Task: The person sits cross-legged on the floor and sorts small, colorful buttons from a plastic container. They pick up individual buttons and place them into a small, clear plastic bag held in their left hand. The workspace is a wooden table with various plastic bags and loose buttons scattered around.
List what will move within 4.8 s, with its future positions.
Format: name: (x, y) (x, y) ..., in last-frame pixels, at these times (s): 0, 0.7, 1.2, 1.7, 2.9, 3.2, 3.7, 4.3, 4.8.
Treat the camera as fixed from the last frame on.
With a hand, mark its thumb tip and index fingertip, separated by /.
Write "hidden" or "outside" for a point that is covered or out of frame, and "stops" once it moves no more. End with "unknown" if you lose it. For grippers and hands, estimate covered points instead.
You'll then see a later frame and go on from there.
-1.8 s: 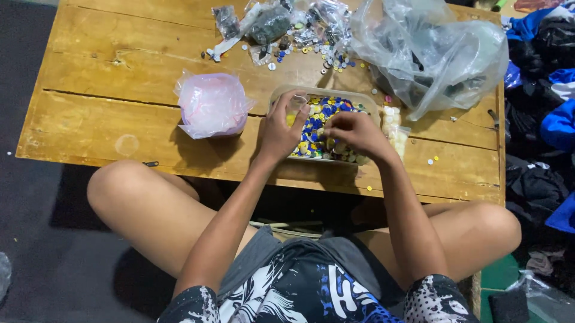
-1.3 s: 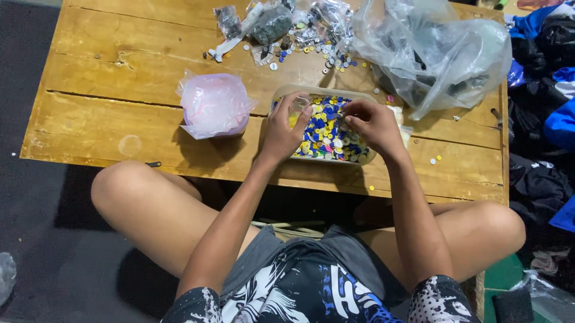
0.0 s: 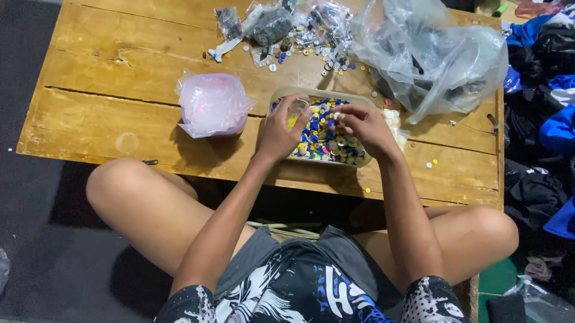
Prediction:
small clear plastic bag with yellow buttons: (296, 111) (299, 113) (313, 129) (315, 128) (306, 119) (306, 114) (312, 122) (307, 123) (257, 87)
left hand: (310, 110)/(307, 98) (313, 112)/(310, 100) (322, 138)/(329, 116) (324, 138)/(329, 112) (320, 119)/(318, 104) (319, 116)/(318, 103) (324, 127)/(325, 107) (321, 130)/(321, 111) (273, 79)/(264, 58)
right hand: (338, 118)/(332, 110) (338, 117)/(335, 109) (332, 122)/(329, 114) (341, 117)/(332, 106) (341, 108)/(337, 99) (340, 114)/(341, 102) (340, 105)/(337, 93) (330, 122)/(317, 112) (282, 141)/(273, 122)

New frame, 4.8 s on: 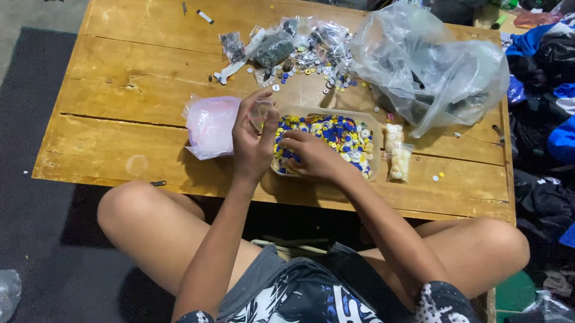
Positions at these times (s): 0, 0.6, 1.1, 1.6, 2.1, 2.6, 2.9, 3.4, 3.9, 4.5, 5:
small clear plastic bag with yellow buttons: (260, 115) (261, 119) (281, 126) (286, 131) (285, 132) (289, 133) (290, 135) (312, 145) (319, 149) (298, 133) (275, 120)
left hand: (275, 107)/(266, 87) (276, 113)/(270, 96) (298, 122)/(294, 106) (303, 126)/(299, 111) (301, 126)/(299, 113) (306, 127)/(303, 114) (307, 129)/(303, 115) (322, 149)/(320, 128) (326, 159)/(327, 135) (314, 129)/(311, 117) (288, 113)/(287, 100)
right hand: (286, 161)/(277, 143) (291, 150)/(290, 143) (352, 144)/(342, 131) (359, 144)/(345, 131) (349, 146)/(345, 137) (350, 136)/(344, 125) (344, 148)/(339, 141) (340, 140)/(339, 128) (336, 136)/(332, 128) (338, 136)/(333, 131) (290, 163)/(284, 156)

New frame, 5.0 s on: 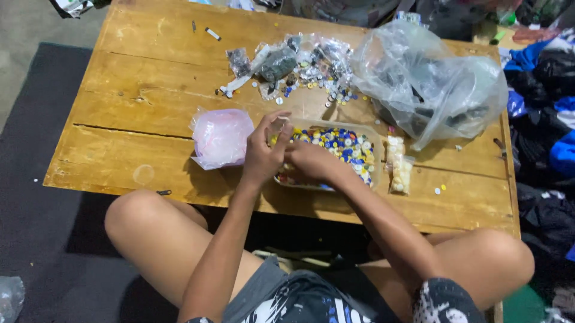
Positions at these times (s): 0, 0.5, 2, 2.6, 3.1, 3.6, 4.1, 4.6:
small clear plastic bag with yellow buttons: (278, 131) (283, 131) (303, 151) (302, 148) (309, 149) stops
left hand: (290, 124)/(289, 112) (297, 126)/(296, 114) (318, 147)/(317, 137) (318, 146)/(309, 135) (322, 152)/(322, 137) stops
right hand: (292, 173)/(287, 166) (303, 166)/(294, 159) (343, 151)/(338, 145) (338, 145)/(336, 139) (345, 150)/(341, 141) (352, 143)/(344, 132) (324, 156)/(327, 151) (340, 151)/(334, 148)

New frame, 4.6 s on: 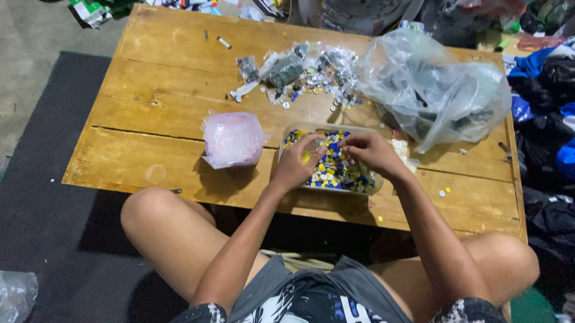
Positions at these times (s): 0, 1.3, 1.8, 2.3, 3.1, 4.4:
small clear plastic bag with yellow buttons: (311, 151) (314, 149) (315, 153) (315, 151) (323, 155) (332, 166)
left hand: (327, 150)/(326, 138) (330, 149)/(327, 137) (329, 153)/(328, 141) (329, 152)/(327, 141) (328, 161)/(328, 142) (341, 177)/(341, 156)
right hand: (344, 152)/(338, 149) (335, 147)/(333, 143) (348, 140)/(344, 129) (346, 146)/(344, 137) (346, 148)/(339, 142) (342, 155)/(341, 146)

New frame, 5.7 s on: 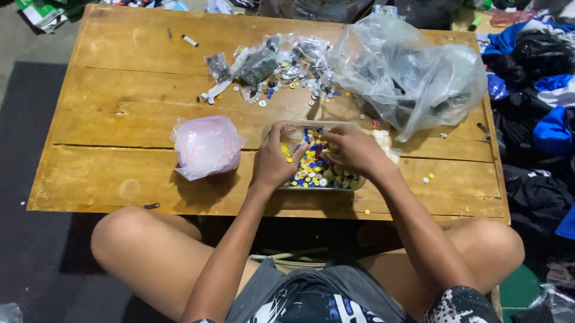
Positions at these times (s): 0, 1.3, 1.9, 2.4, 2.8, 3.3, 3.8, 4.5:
small clear plastic bag with yellow buttons: (289, 143) (285, 142) (288, 143) (292, 145) (295, 154) stops
left hand: (307, 146)/(290, 125) (302, 139)/(284, 129) (302, 140)/(290, 130) (311, 144)/(302, 132) (314, 156)/(304, 140) (311, 155)/(300, 145) stops
right hand: (324, 155)/(320, 138) (332, 174)/(321, 141) (316, 162)/(309, 145) (316, 159)/(311, 133) (326, 161)/(318, 150) (319, 179)/(322, 148) (322, 163)/(319, 151) (324, 160)/(316, 141)

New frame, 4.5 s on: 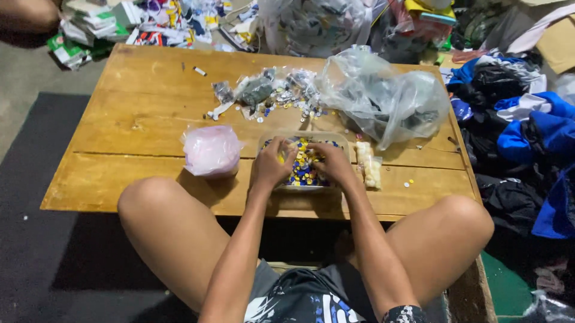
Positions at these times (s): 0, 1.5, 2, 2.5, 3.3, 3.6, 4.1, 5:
small clear plastic bag with yellow buttons: (285, 153) (286, 152) (283, 152) (280, 149) (276, 144) (277, 145) (279, 146) (285, 152)
left hand: (299, 153)/(289, 146) (303, 149)/(294, 145) (300, 149)/(291, 144) (294, 140)/(288, 141) (286, 133)/(284, 135) (288, 135)/(284, 139) (292, 136)/(288, 139) (302, 148)/(297, 144)
right hand: (313, 164)/(305, 147) (322, 145)/(315, 141) (334, 139)/(317, 127) (316, 143)/(312, 145) (298, 153)/(292, 149) (317, 149)/(304, 142) (306, 155)/(303, 149) (312, 150)/(305, 141)

